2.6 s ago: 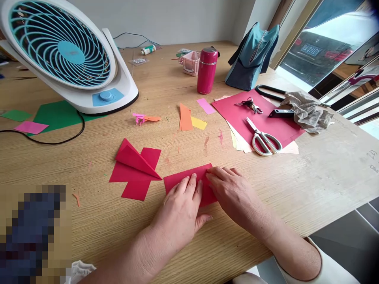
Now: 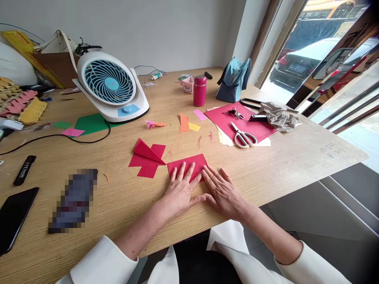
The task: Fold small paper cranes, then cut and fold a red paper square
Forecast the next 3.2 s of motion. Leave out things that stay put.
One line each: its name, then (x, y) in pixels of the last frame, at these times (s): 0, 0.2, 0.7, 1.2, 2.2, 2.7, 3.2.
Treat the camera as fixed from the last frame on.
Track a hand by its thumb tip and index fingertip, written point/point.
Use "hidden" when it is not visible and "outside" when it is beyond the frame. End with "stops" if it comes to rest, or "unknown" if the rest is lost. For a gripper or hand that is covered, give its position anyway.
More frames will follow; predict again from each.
folded red paper rectangle: (188, 169) (187, 170) (194, 197) (199, 153) (185, 149) (179, 144) (167, 135)
left hand: (207, 198)/(202, 172) (196, 205)/(195, 176) (169, 218)/(173, 197) (151, 136)/(171, 144) (186, 149)/(186, 148) (181, 142)/(180, 141) (165, 133)/(163, 132)
right hand: (202, 195)/(201, 172) (202, 197)/(202, 172) (213, 226)/(209, 201) (220, 164)/(220, 171) (196, 135)/(194, 138) (229, 126)/(227, 126) unknown

